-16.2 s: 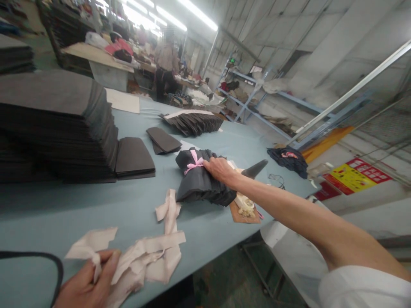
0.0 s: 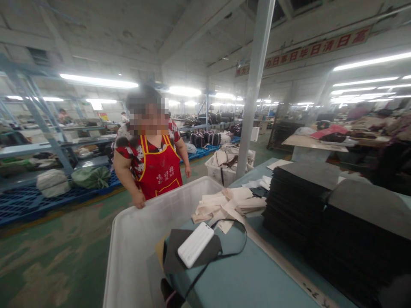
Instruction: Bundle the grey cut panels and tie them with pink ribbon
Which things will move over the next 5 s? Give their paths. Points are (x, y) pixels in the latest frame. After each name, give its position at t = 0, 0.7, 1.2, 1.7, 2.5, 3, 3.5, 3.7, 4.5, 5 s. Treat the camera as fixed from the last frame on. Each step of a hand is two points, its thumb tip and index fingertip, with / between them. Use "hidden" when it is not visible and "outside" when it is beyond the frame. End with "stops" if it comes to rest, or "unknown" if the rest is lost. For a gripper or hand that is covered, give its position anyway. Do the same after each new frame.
small stack of grey cut panels: hidden outside outside (407, 287) (407, 284) (409, 285) outside outside outside outside

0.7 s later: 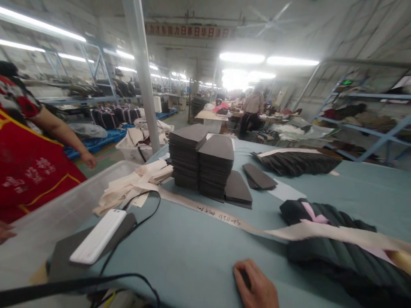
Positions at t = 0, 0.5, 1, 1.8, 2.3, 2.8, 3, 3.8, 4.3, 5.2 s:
small stack of grey cut panels: (238, 189) (238, 189) (237, 186) (238, 185) (238, 185) (245, 181) (249, 179) (233, 264) (245, 272) (229, 268)
right hand: (236, 270)/(236, 276) (252, 193)/(256, 191) (245, 190)/(251, 197) (246, 186)/(247, 192) (244, 184)/(244, 190) unknown

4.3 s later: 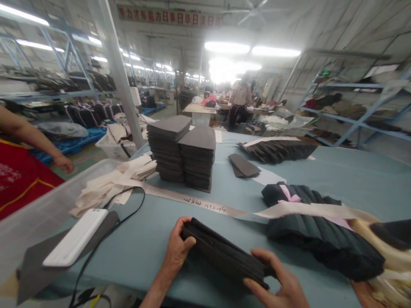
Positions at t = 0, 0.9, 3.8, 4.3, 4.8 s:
small stack of grey cut panels: (225, 253) (213, 252) hidden hidden (206, 246)
left hand: (193, 238)/(192, 223) (186, 219)/(185, 219) unknown
right hand: (248, 275)/(249, 255) (228, 275)/(236, 254) unknown

